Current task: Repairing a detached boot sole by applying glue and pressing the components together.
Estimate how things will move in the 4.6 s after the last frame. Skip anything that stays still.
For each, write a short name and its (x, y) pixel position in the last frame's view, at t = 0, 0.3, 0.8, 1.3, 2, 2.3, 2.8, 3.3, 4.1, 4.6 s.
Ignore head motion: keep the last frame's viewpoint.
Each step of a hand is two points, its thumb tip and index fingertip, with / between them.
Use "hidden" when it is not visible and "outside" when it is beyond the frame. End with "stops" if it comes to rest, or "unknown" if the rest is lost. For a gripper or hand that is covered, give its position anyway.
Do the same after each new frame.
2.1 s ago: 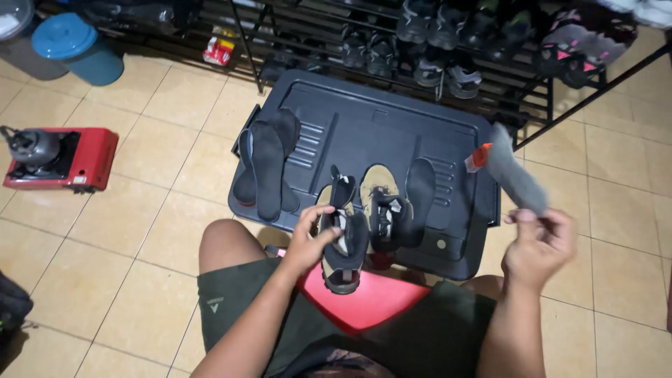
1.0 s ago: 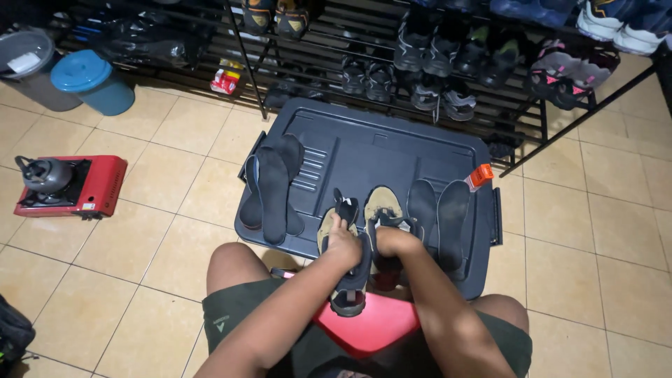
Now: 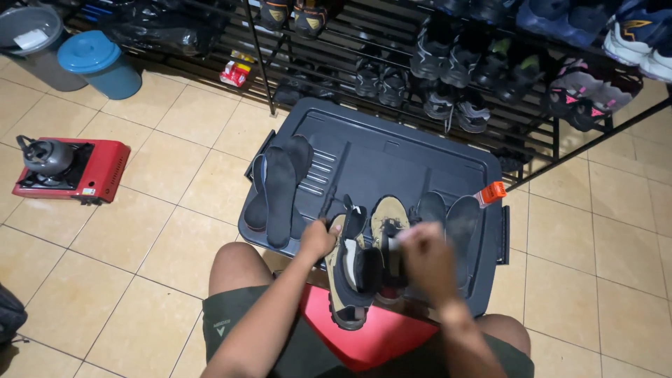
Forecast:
tan and black hiking boot: (351, 268) (347, 278) (370, 356) outside outside (363, 344) (377, 341) stops
tan and black hiking boot: (390, 236) (390, 236) (390, 236) (390, 236) (390, 236) (397, 241) (456, 266) (460, 312) (454, 317) (460, 319)
left hand: (339, 226)/(330, 224) (340, 231)/(336, 227) (375, 317)/(363, 264) (378, 297)/(362, 279) (365, 267)/(364, 259) (347, 234)/(350, 232) (365, 225)/(357, 205) (418, 286)/(422, 221) (439, 339)/(446, 282) (448, 271)/(450, 264)
right hand: (403, 235)/(406, 240) (359, 324)/(377, 318) (392, 308)/(407, 297) (356, 311)/(367, 269) (386, 266)/(384, 262) (381, 276)/(397, 266) (496, 301)/(492, 275) (489, 359)/(482, 337) (424, 330)/(451, 250) (429, 323)/(487, 278)

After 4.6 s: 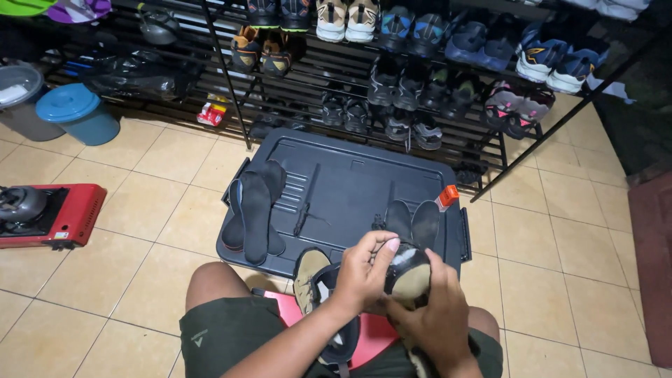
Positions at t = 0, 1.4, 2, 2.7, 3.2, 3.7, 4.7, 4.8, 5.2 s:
tan and black hiking boot: (412, 289) (425, 325) (418, 328) (408, 343) (400, 344) (400, 350) (404, 343) stops
left hand: (394, 244)/(397, 241) (428, 286)/(409, 277) (405, 292)/(390, 283) (424, 319)/(404, 275) (404, 318)/(394, 275) (404, 328)/(403, 301) (412, 303)/(409, 249) (414, 296)/(412, 256) (427, 287)/(415, 254)
right hand: (389, 301)/(431, 251) (445, 264)/(455, 291) (434, 263)/(437, 288) (446, 288)/(447, 313) (432, 289)/(429, 309) (429, 290)/(426, 305) (418, 311)/(421, 273) (404, 323)/(426, 272) (416, 300)/(433, 264)

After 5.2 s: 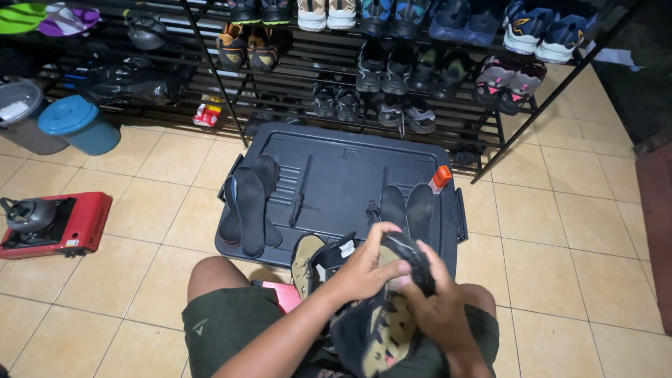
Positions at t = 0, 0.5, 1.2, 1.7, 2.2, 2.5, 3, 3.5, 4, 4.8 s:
tan and black hiking boot: (317, 271) (317, 271) (317, 271) (317, 271) (323, 281) (331, 260) (325, 205) (315, 202) stops
tan and black hiking boot: (383, 315) (385, 319) (379, 307) (373, 302) (377, 308) (387, 305) (386, 297) (348, 300) (347, 309) (350, 308)
left hand: (408, 264)/(398, 234) (409, 248)/(395, 245) (400, 237)/(407, 235) (389, 223)/(378, 239) (334, 270)/(295, 233) (318, 239)/(312, 212) (302, 189)/(283, 180) (352, 263)/(350, 228) (357, 261)/(354, 237) (357, 249)/(360, 240)
right hand: (400, 279)/(417, 243) (423, 262)/(411, 254) (424, 254)/(415, 246) (382, 282)/(403, 253) (388, 280)/(404, 256) (401, 279)/(422, 259) (398, 279)/(413, 255) (363, 275)/(362, 240) (358, 263)/(360, 241) (371, 235)/(363, 239)

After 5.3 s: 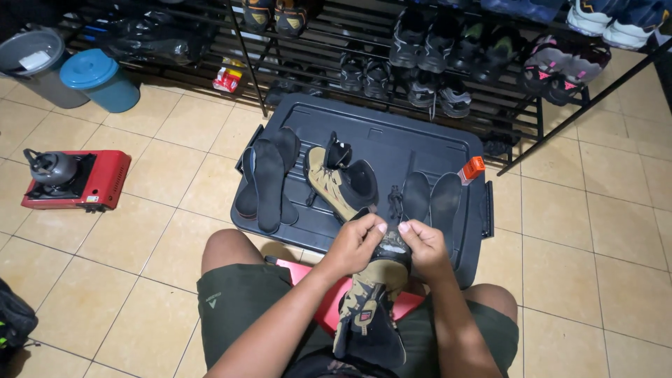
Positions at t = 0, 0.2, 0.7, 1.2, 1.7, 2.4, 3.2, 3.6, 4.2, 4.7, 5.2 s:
left hand: (383, 225)/(387, 234) (383, 225)/(387, 234) (383, 227)/(393, 225) (394, 254)/(391, 234) (386, 248)/(383, 233) (387, 246)/(381, 227) (379, 243)/(384, 223) (378, 239)/(379, 227) (375, 237)/(376, 227) (378, 235)/(378, 221) (373, 242)/(374, 225)
right hand: (402, 223)/(401, 241) (404, 222)/(403, 242) (405, 224)/(403, 244) (400, 249)/(396, 241) (386, 252)/(385, 233) (385, 250)/(385, 230) (382, 252)/(389, 223) (379, 249)/(387, 225) (377, 248)/(384, 225) (381, 248)/(389, 221) (392, 242)/(397, 227)

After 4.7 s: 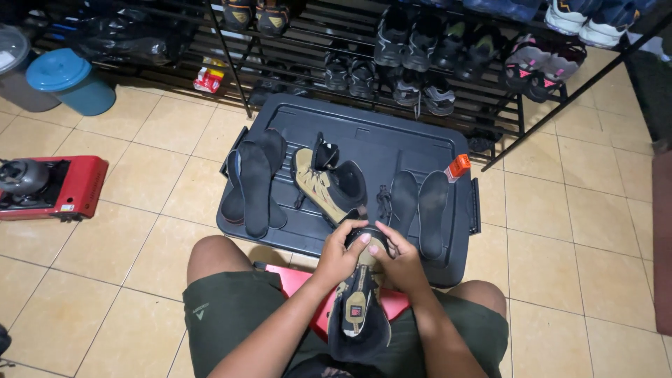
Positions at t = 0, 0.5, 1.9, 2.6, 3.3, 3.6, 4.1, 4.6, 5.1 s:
orange and white glue box: (457, 168) (457, 168) (393, 205) (360, 233) (361, 242) (356, 238) (352, 236) (348, 232) (313, 216)
left hand: (368, 236)/(367, 221) (363, 243)/(363, 225) (394, 231)/(379, 189) (359, 244)/(361, 221) (359, 253)/(366, 229) (355, 250)/(359, 225) (350, 245)/(352, 221) (351, 242)/(351, 217) (314, 233)/(304, 214)
right hand: (371, 248)/(378, 221) (382, 241)/(386, 226) (395, 211)/(403, 201) (379, 230)/(369, 220) (370, 248)/(376, 254) (367, 242)/(373, 246) (361, 244)/(363, 246) (363, 233)/(367, 236) (394, 216)/(395, 221)

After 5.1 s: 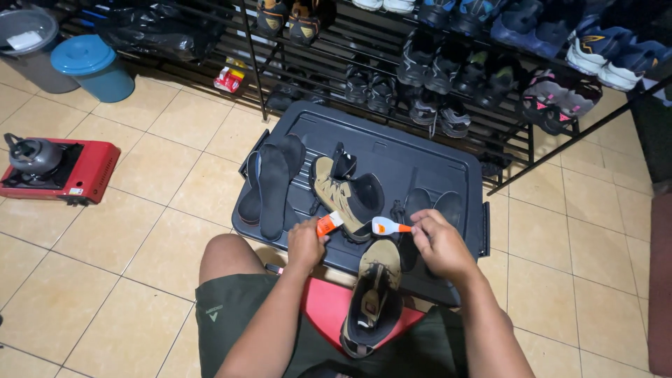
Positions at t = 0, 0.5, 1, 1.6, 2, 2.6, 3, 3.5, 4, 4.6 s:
orange and white glue box: (329, 223) (316, 232) stops
white glue bottle with orange cap: (390, 226) (382, 247) (385, 252) (388, 258) (384, 258) (394, 254) (390, 259) (383, 262) (394, 252) (393, 263)
left hand: (327, 239)/(318, 220) (377, 244)/(388, 233) (378, 247)/(385, 245) (383, 250)/(389, 251) (384, 250)/(390, 250) (385, 251)/(394, 247) (388, 251)/(398, 250) (386, 253)/(393, 255) (389, 255)/(397, 252) (409, 266)/(408, 264)
right hand: (413, 230)/(413, 235) (401, 244)/(404, 249) (388, 249)/(391, 253) (395, 252)/(391, 254) (389, 253)/(394, 261) (393, 255)/(392, 250) (394, 256)/(395, 262) (399, 262)/(395, 273) (396, 248)/(392, 246) (440, 218)/(430, 252)

